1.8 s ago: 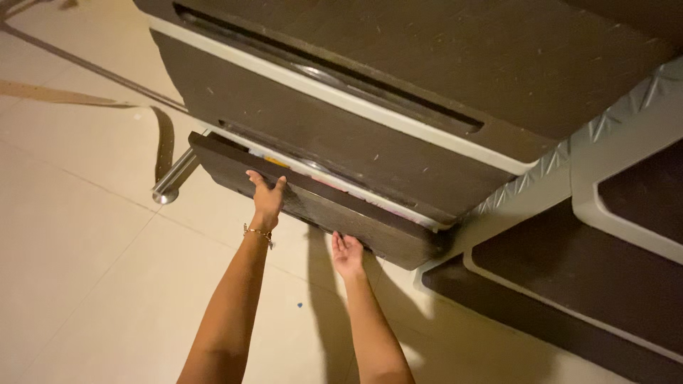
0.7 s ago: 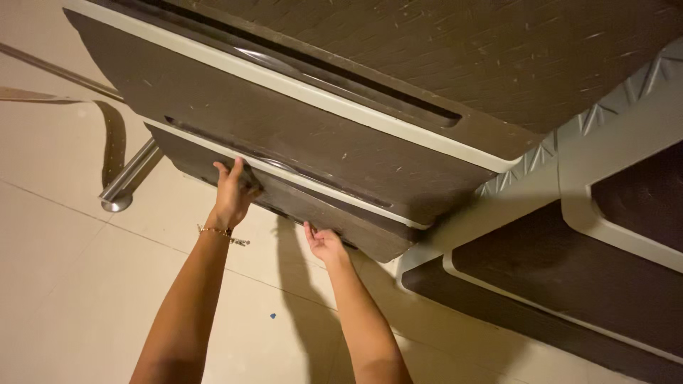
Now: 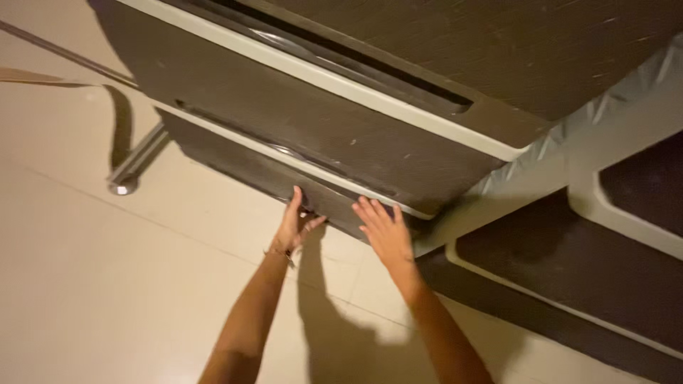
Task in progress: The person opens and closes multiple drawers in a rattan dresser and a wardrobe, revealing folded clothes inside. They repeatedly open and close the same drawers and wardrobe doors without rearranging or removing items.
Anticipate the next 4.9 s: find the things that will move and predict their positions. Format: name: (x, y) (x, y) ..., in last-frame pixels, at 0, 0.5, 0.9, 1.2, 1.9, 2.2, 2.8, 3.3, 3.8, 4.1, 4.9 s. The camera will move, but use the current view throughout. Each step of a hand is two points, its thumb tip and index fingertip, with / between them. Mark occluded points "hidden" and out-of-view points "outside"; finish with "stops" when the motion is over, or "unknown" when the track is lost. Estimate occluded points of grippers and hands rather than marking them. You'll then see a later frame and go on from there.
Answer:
wide brown dresser drawer: (280, 177) (280, 179) (274, 180) (205, 140) stops
wide brown dresser drawer: (416, 45) (416, 45) (416, 45) (416, 45) (298, 1) (305, 1) outside hidden hidden hidden hidden
left hand: (294, 186)/(303, 189) (298, 182)/(309, 183) (249, 155)/(243, 156) (194, 50)/(185, 38) (261, 16)/(212, 33) (262, 9)/(204, 25) (263, 19)/(213, 31) outside unknown
right hand: (363, 226)/(357, 202) (365, 217)/(356, 199) (352, 223)/(343, 193) (333, 166)/(320, 136) (388, 120)/(414, 51) (388, 123)/(413, 60) (383, 116)/(406, 56) outside unknown

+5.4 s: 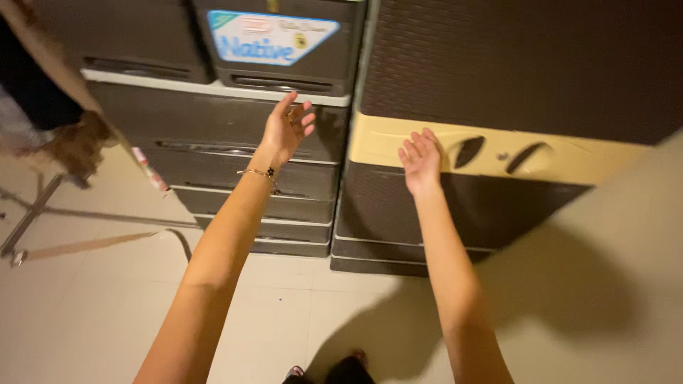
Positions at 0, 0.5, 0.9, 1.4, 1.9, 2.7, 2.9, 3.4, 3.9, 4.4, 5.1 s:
brown wardrobe door with yellow band: (411, 144) (411, 144) (416, 151) (407, 150) (404, 151) (333, 165) (312, 159) (292, 156) (292, 149) (327, 269) (327, 269)
brown wardrobe door with yellow band and gray tray: (571, 160) (571, 160) (557, 174) (535, 170) (541, 170) (590, 178) (597, 186) (618, 191) (613, 184) (576, 266) (576, 266)
left hand: (289, 96)/(297, 94) (448, 129)/(437, 112) (460, 159)/(444, 146) (459, 166)/(447, 150) (448, 178)/(429, 156) (329, 204)/(315, 184) (293, 203)/(285, 187) (256, 200)/(245, 186) (272, 212)/(234, 205) (378, 240)/(358, 232) (381, 246)/(366, 241)
right hand: (424, 138)/(423, 129) (505, 148)/(517, 132) (494, 170)/(523, 160) (479, 174)/(489, 165) (481, 184)/(505, 171) (584, 229)/(606, 212) (608, 234)/(625, 230) (655, 241)/(649, 257) (622, 251)/(640, 265) (485, 248)/(486, 243) (435, 248)/(431, 243)

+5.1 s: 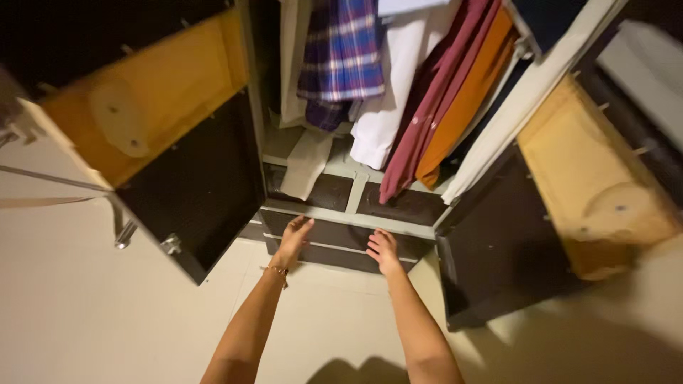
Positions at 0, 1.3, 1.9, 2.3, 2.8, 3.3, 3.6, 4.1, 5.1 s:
small embossed brown drawer: (400, 205) (414, 229) (414, 266) (418, 268) (416, 263) (420, 261) (416, 260) (417, 256) (417, 250)
small embossed brown drawer: (312, 189) (312, 189) (312, 189) (312, 189) (314, 185) (316, 201) (309, 225) (304, 234) (311, 238)
left hand: (311, 222)/(302, 218) (301, 231)/(304, 223) (303, 228)/(307, 221) (305, 217)/(307, 211) (303, 198)/(307, 193) (302, 211)/(310, 211) (303, 231)/(308, 234) (301, 239)/(307, 237) (292, 260)/(299, 260)
right hand: (376, 230)/(374, 225) (425, 218)/(416, 213) (422, 252)/(420, 242) (425, 255)/(424, 247) (421, 256)/(421, 251) (423, 255)/(423, 248) (421, 253)/(421, 247) (419, 251)/(421, 245) (395, 271)/(394, 268)

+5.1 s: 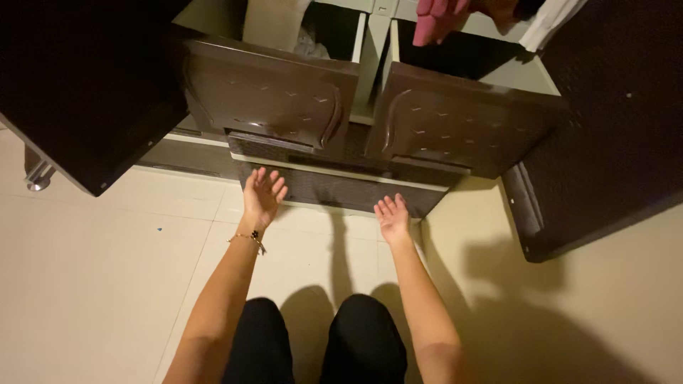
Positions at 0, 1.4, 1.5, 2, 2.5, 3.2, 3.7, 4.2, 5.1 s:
wide woven-pattern wardrobe drawer: (344, 162) (340, 184) (342, 188) (353, 195) (358, 188) (345, 171) stops
wide woven-pattern wardrobe drawer: (336, 192) (336, 192) (336, 192) (336, 192) (336, 192) (336, 192) (336, 192) (331, 205) (338, 229)
left hand: (254, 172)/(265, 173) (228, 217)/(242, 211) (235, 216)/(249, 209) (262, 201)/(272, 197) (261, 199)/(271, 194) (273, 166)/(284, 167) (254, 188)/(267, 183) (226, 213)/(241, 206) (261, 223)/(269, 219)
right hand: (399, 195)/(396, 194) (378, 175)/(369, 178) (381, 179)/(371, 184) (384, 194)/(374, 201) (388, 194)/(378, 196) (384, 177)/(379, 182) (367, 192)/(362, 192) (348, 212)/(348, 210) (346, 241)/(346, 243)

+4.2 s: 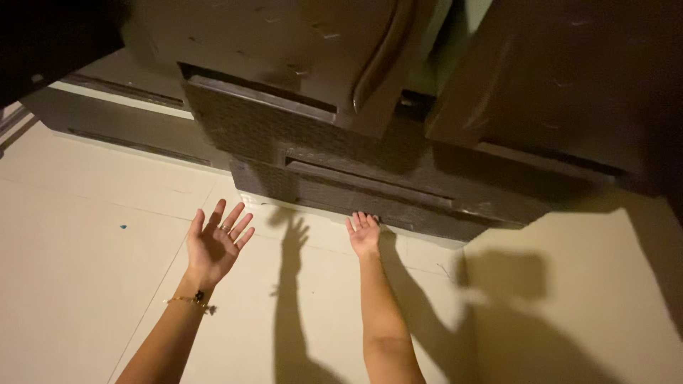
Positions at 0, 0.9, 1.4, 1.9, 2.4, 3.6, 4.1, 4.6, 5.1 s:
wide woven-pattern wardrobe drawer: (368, 165) (368, 165) (368, 165) (401, 105) (385, 122) (366, 175) hidden hidden hidden
wide woven-pattern wardrobe drawer: (352, 207) (371, 244) (260, 88) stops
left hand: (200, 209)/(225, 200) (251, 226)/(265, 220) (265, 216)/(277, 210) (256, 67)/(256, 50) (219, 89)/(241, 72) (181, 161)/(211, 153) unknown
right hand: (371, 215)/(371, 212) (366, 255)/(366, 257) (399, 262)/(381, 253) (461, 137)/(452, 137) (436, 150)/(427, 147) (386, 224)/(380, 229) outside unknown

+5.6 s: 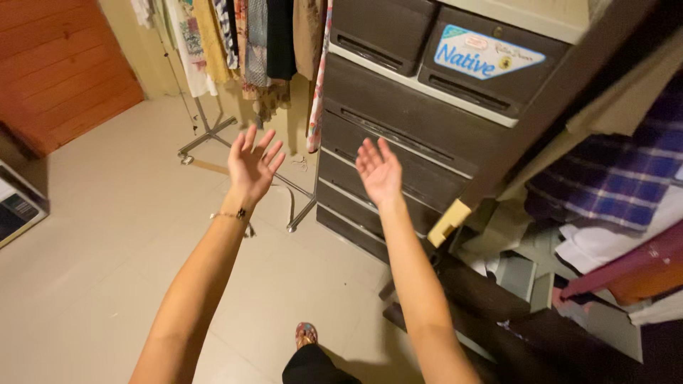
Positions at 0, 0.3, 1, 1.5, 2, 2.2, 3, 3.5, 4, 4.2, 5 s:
small brown drawer with Native sticker: (486, 62) (486, 62) (501, 97) (503, 98) (486, 117) (480, 123) (484, 130) (485, 132) (488, 134) (490, 135) (495, 129)
small plain brown drawer with keyhole: (379, 30) (379, 30) (379, 30) (379, 30) (379, 30) (379, 30) (379, 30) (384, 39) (386, 44) (381, 49) (365, 60)
left hand: (241, 134)/(255, 123) (271, 76)/(286, 67) (328, 79)/(343, 79) (311, 84)/(326, 83) (319, 94)/(333, 93) (318, 89)/(333, 90) (348, 73)/(355, 76) (364, 66)/(371, 71) (375, 71)/(379, 76) (373, 76)/(375, 82) (349, 94)/(352, 95)
right hand: (385, 150)/(379, 140) (410, 98)/(412, 86) (490, 108)/(485, 116) (497, 107)/(488, 113) (472, 128)/(475, 140) (466, 136)/(469, 142) (464, 152)/(462, 151) (462, 156)/(458, 153) (463, 156)/(456, 156) (464, 154)/(460, 158) (458, 163)/(466, 161)

